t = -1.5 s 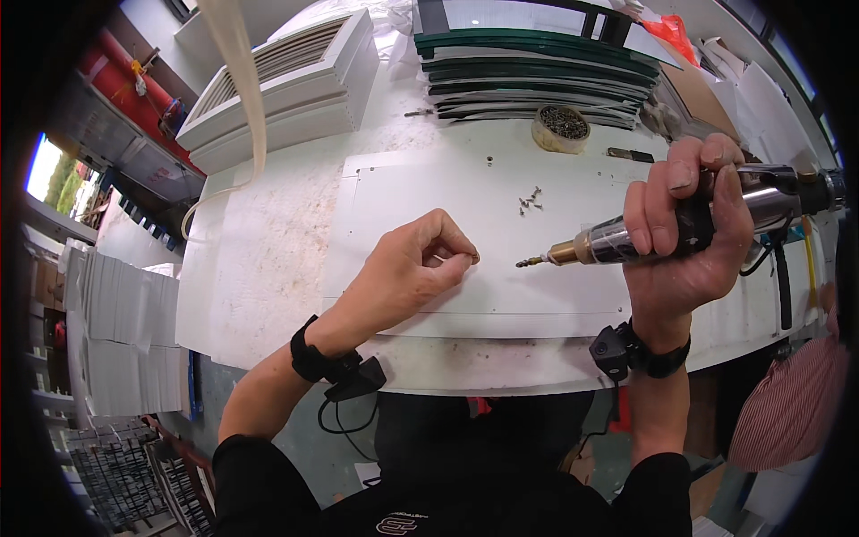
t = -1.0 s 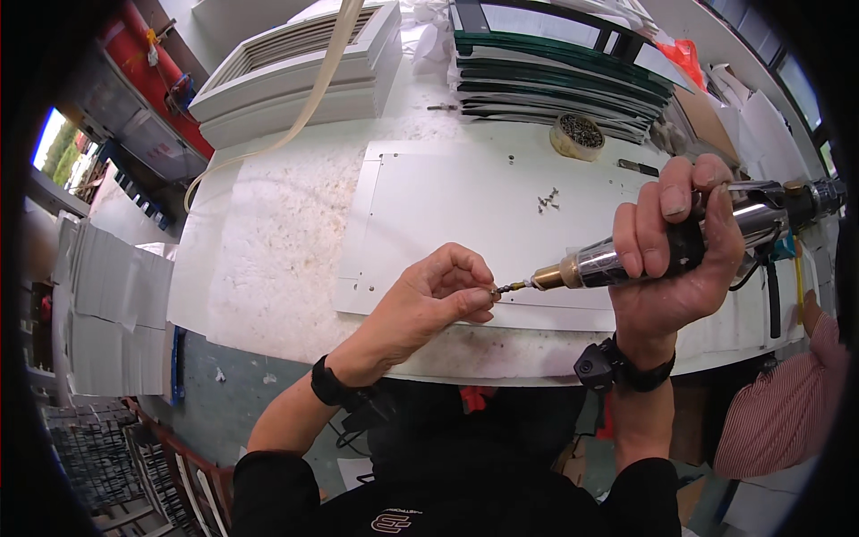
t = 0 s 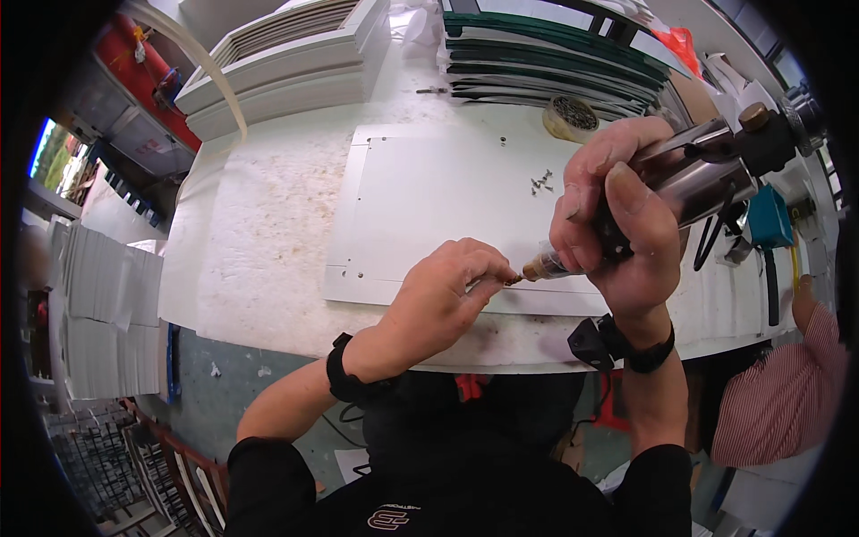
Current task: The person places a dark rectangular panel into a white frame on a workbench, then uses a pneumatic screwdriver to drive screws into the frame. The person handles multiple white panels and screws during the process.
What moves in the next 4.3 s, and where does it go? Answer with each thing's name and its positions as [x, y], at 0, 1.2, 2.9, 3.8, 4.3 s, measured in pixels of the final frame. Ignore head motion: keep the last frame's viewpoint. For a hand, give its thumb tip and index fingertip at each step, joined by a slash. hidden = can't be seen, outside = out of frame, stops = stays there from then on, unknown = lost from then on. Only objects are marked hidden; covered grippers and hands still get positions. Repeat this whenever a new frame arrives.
pneumatic screwdriver: [671, 185] [624, 166] hidden [768, 234] [772, 235]
small metal screw: hidden hidden [633, 286] [650, 279] [650, 279]
left hand: [496, 283]/[504, 276] [475, 318]/[497, 279] [600, 284]/[600, 274] [620, 280]/[625, 269] [620, 280]/[622, 270]
right hand: [619, 171]/[599, 152] [510, 222]/[530, 213] unknown

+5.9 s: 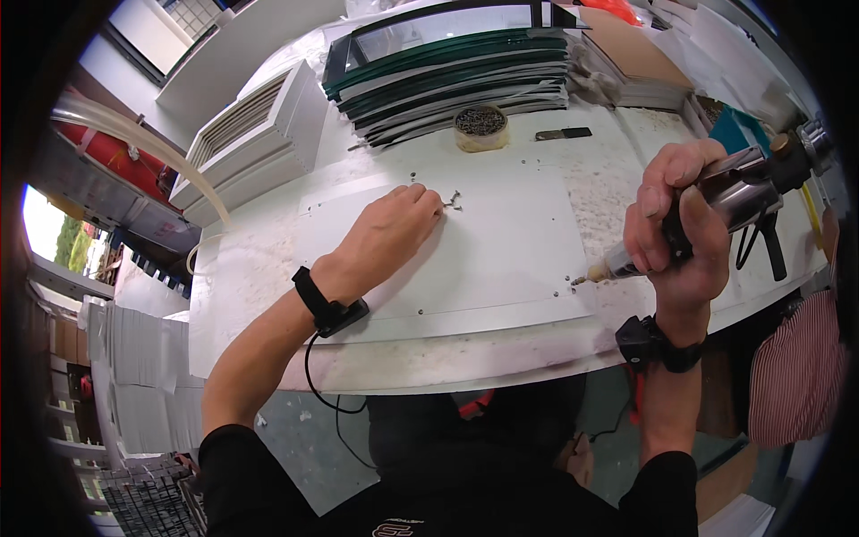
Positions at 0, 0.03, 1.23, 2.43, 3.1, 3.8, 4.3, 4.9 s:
pneumatic screwdriver: [701, 211] [703, 212] [684, 174] [584, 100] [671, 134] [673, 156] [675, 154] [664, 156]
small metal screw: hidden hidden [533, 263] [552, 217] stops
left hand: [436, 217]/[433, 211] [436, 220]/[432, 213] [530, 258]/[528, 245] [534, 218]/[538, 204] [448, 209]/[444, 199] [438, 208]/[440, 196] [454, 222]/[450, 215] [458, 235]/[453, 231]
right hand: [698, 192]/[675, 170] [701, 191]/[677, 169] [695, 124]/[669, 113] [525, 119]/[536, 126] [645, 104]/[632, 98] [679, 119]/[662, 116] [683, 119]/[660, 112] [683, 108]/[660, 124]

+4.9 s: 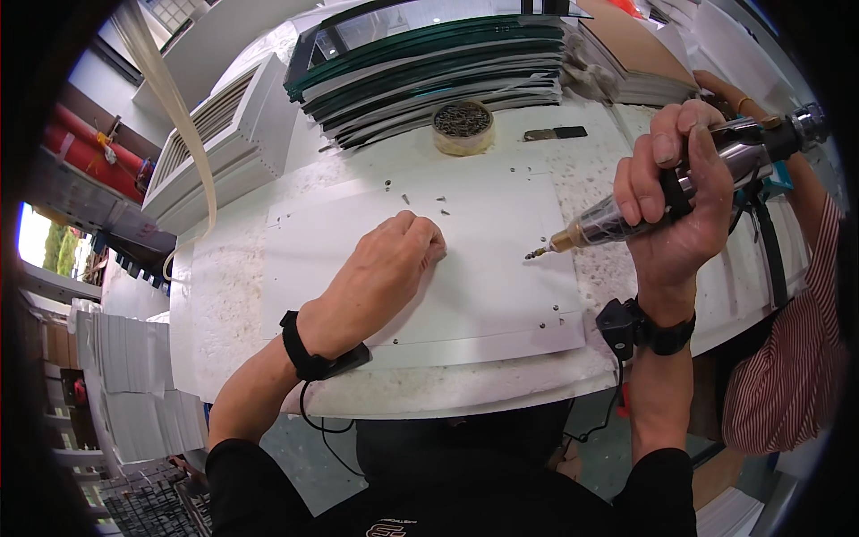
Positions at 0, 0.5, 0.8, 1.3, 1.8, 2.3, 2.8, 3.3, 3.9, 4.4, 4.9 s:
pneumatic screwdriver: [680, 184] [672, 180] [669, 200] [679, 181] [683, 193] [677, 193] [655, 125] [578, 59] [569, 51] [558, 59] [590, 103]
small metal screw: hidden [441, 248] [454, 252] [477, 260] [501, 269] [504, 266] [515, 227] [530, 177] [514, 165] [504, 172] hidden
left hand: [435, 251]/[430, 246] [432, 256]/[431, 242] [434, 261]/[435, 252] [465, 268]/[462, 257] [495, 271]/[488, 261] [498, 268]/[491, 258] [506, 234]/[505, 227] [515, 178]/[525, 176] [503, 165]/[515, 152] [484, 158]/[494, 146] [400, 210]/[403, 199]
right hand: [709, 129]/[679, 144] [695, 129]/[666, 128] [691, 148]/[674, 149] [696, 133]/[673, 134] [725, 141]/[702, 131] [723, 142]/[696, 132] [675, 60]/[637, 72] [525, 27]/[533, 49] [523, 27]/[531, 52] [497, 57]/[507, 67] [568, 60]/[551, 74]

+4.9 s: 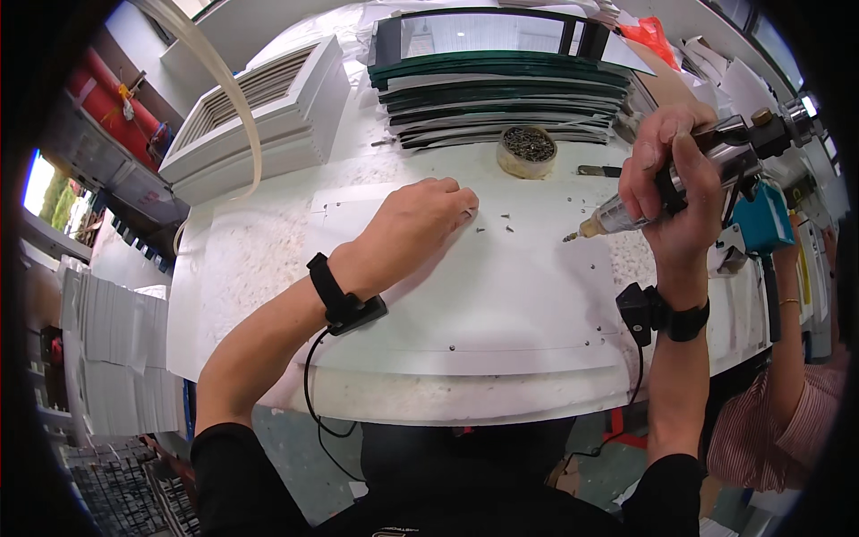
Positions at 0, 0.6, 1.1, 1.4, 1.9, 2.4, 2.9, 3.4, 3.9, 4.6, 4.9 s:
pneumatic screwdriver: [689, 172] [613, 273] [344, 345] [318, 339] [304, 333] [322, 338] [425, 338] [706, 284] [720, 267] [588, 293] [486, 305]
small metal screw: [468, 212] [367, 259] [333, 366] [326, 364] [314, 364] [315, 373] [187, 369] hidden hidden hidden hidden
small metal screw: hidden hidden hidden hidden hidden hidden hidden hidden hidden [395, 345] [375, 352]
left hand: [460, 220]/[465, 209] [359, 265]/[354, 261] [320, 366]/[318, 352] [316, 369]/[315, 354] [307, 369]/[309, 355] [313, 378]/[291, 355] [171, 385]/[181, 342] [443, 247]/[441, 237] [475, 229]/[468, 226] [385, 342]/[379, 334] [367, 355]/[361, 343]
right hand: [684, 137]/[663, 139] [710, 189]/[663, 185] [347, 236]/[293, 270] [289, 237]/[253, 256] [266, 239]/[234, 260] [288, 249]/[260, 260] [480, 235]/[395, 241] [774, 198]/[721, 206] [758, 208]/[727, 220] [703, 199]/[639, 201] [594, 176]/[503, 193]

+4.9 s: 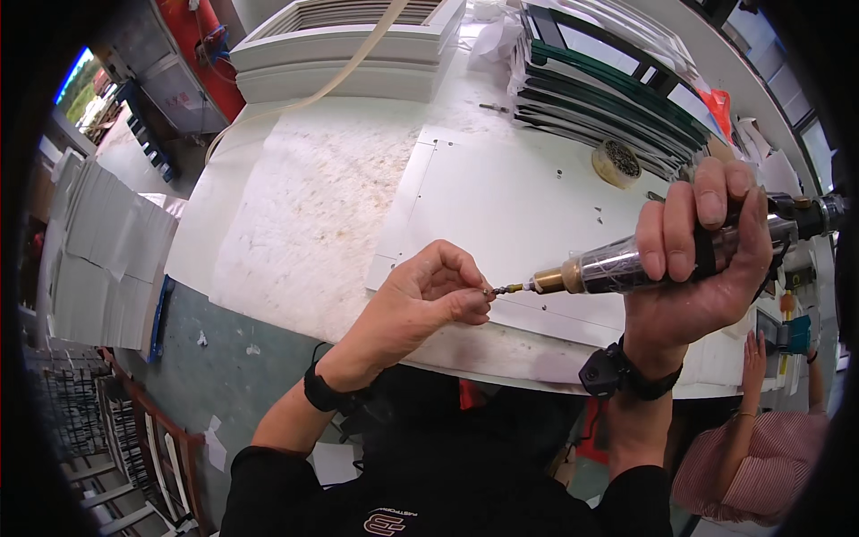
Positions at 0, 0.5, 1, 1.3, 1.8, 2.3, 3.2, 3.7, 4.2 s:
pneumatic screwdriver: [691, 251] [657, 230] [476, 102] [441, 114] [415, 118] [411, 126] [750, 237] [742, 249] [659, 179]
small metal screw: [490, 291] [487, 291] [435, 233] [433, 248] [408, 254] [408, 253] hidden hidden hidden
left hand: [484, 292]/[472, 280] [467, 289]/[464, 274] [397, 243]/[406, 234] [391, 256]/[399, 246] [378, 256]/[395, 228] [377, 257]/[392, 225] [588, 217]/[592, 215] [551, 218]/[551, 213] [451, 243]/[444, 238]
right hand: [767, 203]/[736, 192] [742, 171]/[703, 156] [428, 41]/[418, 90] [381, 73]/[395, 115] [348, 103]/[365, 124] [326, 162]/[354, 168] [768, 201]/[744, 200] [783, 217]/[760, 200] [729, 119]/[683, 102]

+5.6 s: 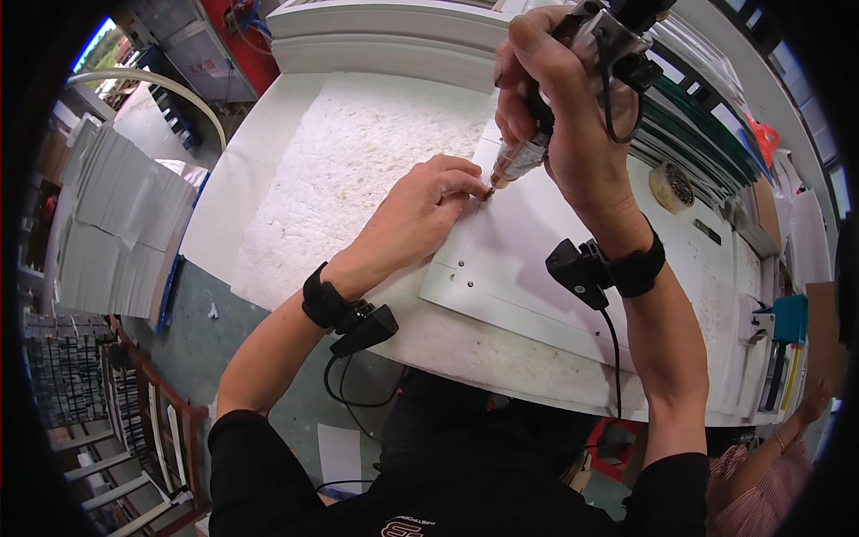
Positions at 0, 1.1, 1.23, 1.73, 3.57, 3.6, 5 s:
pneumatic screwdriver: [570, 83] [739, 167] [789, 237] [785, 303] [725, 171] [709, 148] [553, 41]
small metal screw: hidden hidden hidden hidden [541, 226] [533, 215] [505, 138]
left hand: [461, 196]/[482, 198] [527, 215]/[535, 195] [596, 232]/[600, 215] [644, 230]/[642, 227] [523, 228]/[525, 212] [516, 218]/[519, 201] [469, 141]/[484, 119]
right hand: [520, 16]/[519, 55] [735, 98]/[693, 108] [809, 189]/[780, 188] [807, 277]/[793, 271] [770, 102]/[714, 100] [746, 73]/[689, 77] [500, 15]/[508, 40]

